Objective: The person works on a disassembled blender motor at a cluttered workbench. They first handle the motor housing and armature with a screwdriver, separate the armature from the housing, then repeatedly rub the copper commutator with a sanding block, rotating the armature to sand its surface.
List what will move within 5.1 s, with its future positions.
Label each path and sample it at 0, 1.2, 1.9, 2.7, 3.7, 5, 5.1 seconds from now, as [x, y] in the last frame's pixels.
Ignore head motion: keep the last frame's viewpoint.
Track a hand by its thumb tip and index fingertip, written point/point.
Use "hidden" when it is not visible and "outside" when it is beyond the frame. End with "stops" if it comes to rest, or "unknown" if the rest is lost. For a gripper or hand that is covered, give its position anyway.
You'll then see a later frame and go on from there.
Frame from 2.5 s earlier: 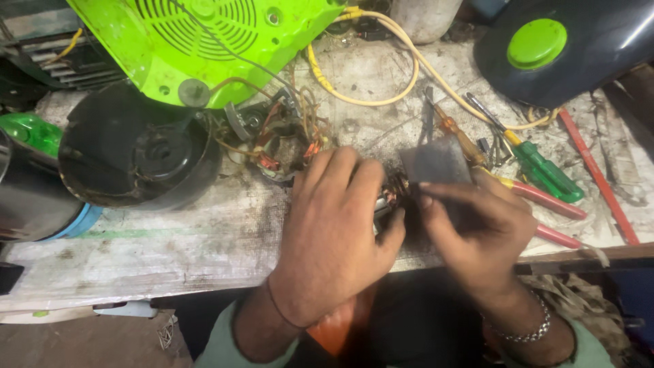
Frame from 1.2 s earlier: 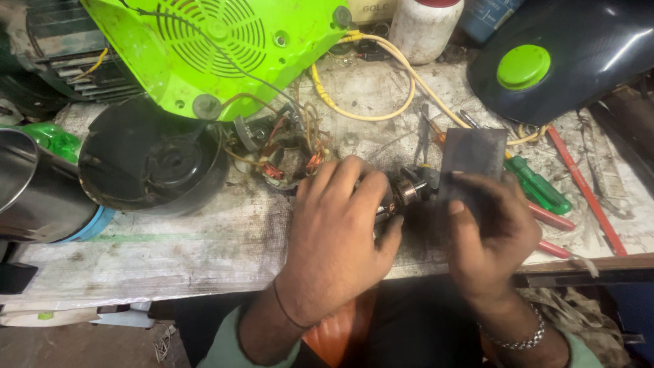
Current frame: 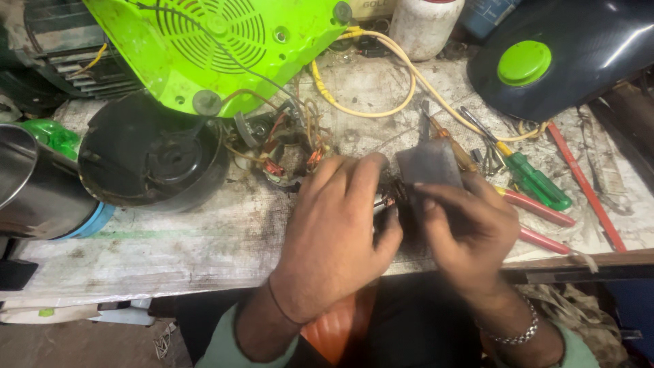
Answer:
left hand: [394, 215]/[378, 156] [386, 217]/[372, 169] [389, 218]/[368, 158] stops
right hand: [432, 206]/[428, 184] [431, 210]/[422, 193] [418, 210]/[415, 185] [419, 206]/[416, 184] [414, 203]/[417, 181] [427, 208]/[423, 189] [423, 204]/[422, 184]

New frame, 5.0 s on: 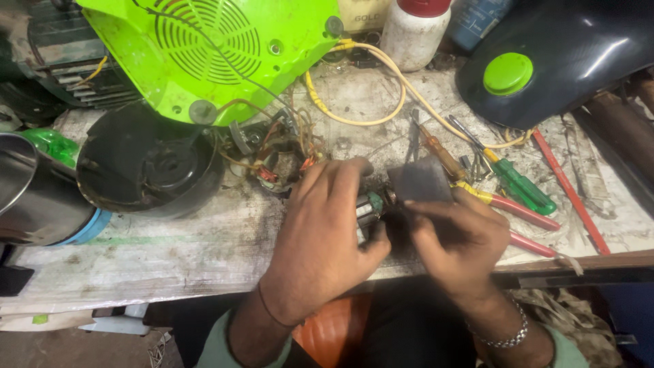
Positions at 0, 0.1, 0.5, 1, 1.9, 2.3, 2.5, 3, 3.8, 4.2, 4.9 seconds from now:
dark gray sanding block: [423, 196] [420, 188] [422, 188] [442, 191] [436, 182] [426, 189] [424, 187] [428, 190] [430, 201] [434, 207] [430, 196]
left hand: [384, 226]/[362, 163] [380, 230]/[359, 164] [383, 230]/[367, 178] [381, 228]/[364, 174] [376, 226]/[361, 166] [375, 226]/[358, 164] [375, 224]/[359, 166] [377, 226]/[366, 170] [375, 228]/[367, 176] [378, 227]/[365, 181] [383, 228]/[361, 165]
right hand: [420, 214]/[415, 195] [416, 210]/[415, 191] [421, 212]/[416, 194] [433, 211]/[431, 191] [425, 206]/[427, 188] [421, 208]/[418, 191] [421, 207]/[416, 189] [426, 213]/[422, 186] [431, 223]/[421, 200] [432, 230]/[423, 202] [427, 217]/[420, 189]

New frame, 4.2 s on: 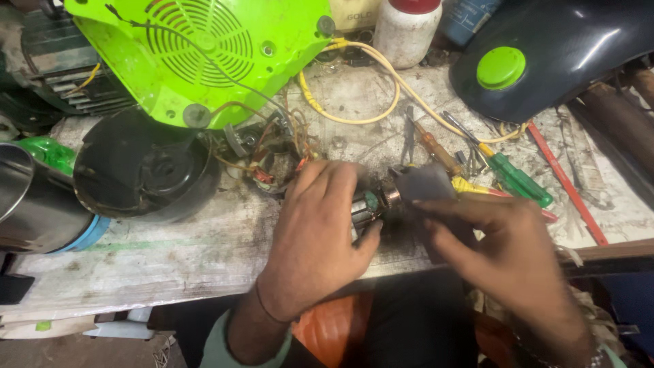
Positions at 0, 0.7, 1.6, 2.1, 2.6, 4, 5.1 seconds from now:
left hand: [377, 225]/[362, 179] [381, 225]/[358, 163] [371, 224]/[362, 178] [370, 223]/[360, 178] [373, 224]/[363, 176] [381, 221]/[367, 171] [378, 222]/[365, 179]
right hand: [431, 226]/[421, 199] [426, 213]/[417, 185] [431, 225]/[422, 201] [429, 218]/[422, 191] [429, 219]/[420, 196] [434, 213]/[426, 189] [425, 226]/[415, 198]

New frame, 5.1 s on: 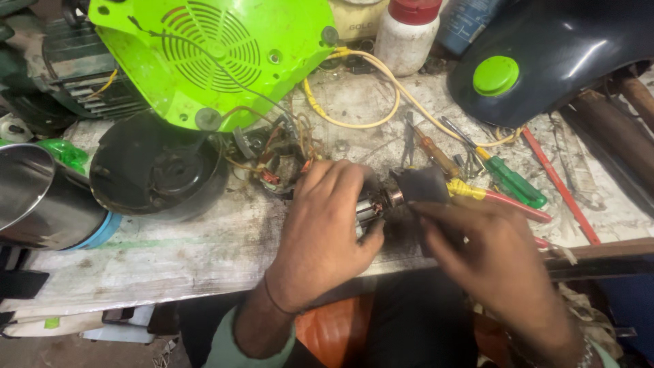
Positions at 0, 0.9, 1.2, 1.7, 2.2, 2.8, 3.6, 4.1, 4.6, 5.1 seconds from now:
dark gray sanding block: [429, 206] [461, 195] [449, 177] [440, 182] [436, 193] [426, 195] [427, 199] [429, 196] [423, 184] [425, 191]
left hand: [379, 223]/[367, 182] [377, 221]/[365, 174] [376, 221]/[366, 174] [374, 221]/[364, 172] [376, 222]/[364, 174] [377, 224]/[365, 179] [377, 221]/[364, 169] [376, 219]/[363, 170] [374, 216]/[361, 167] [382, 221]/[362, 183]
right hand: [425, 227]/[415, 200] [466, 218]/[489, 138] [471, 193]/[467, 164] [478, 206]/[456, 179] [440, 210]/[431, 162] [421, 215]/[416, 184] [420, 222]/[416, 189] [419, 221]/[416, 189] [416, 208]/[415, 177] [419, 217]/[417, 188]

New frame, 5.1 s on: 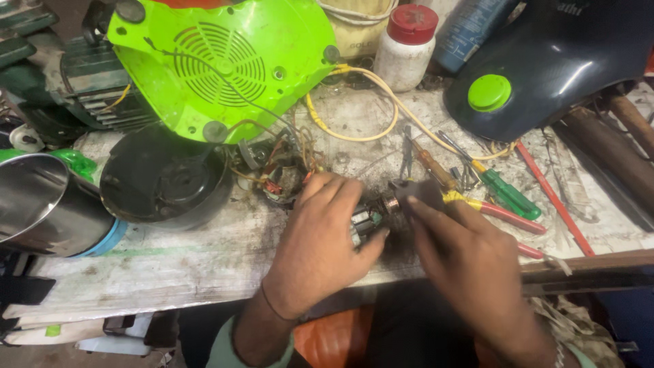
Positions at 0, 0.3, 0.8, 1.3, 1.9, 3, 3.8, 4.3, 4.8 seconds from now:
left hand: [381, 231]/[362, 194] [377, 228]/[367, 195] [370, 224]/[368, 193] [379, 229]/[367, 199] [374, 225]/[366, 197] [376, 232]/[362, 199] stops

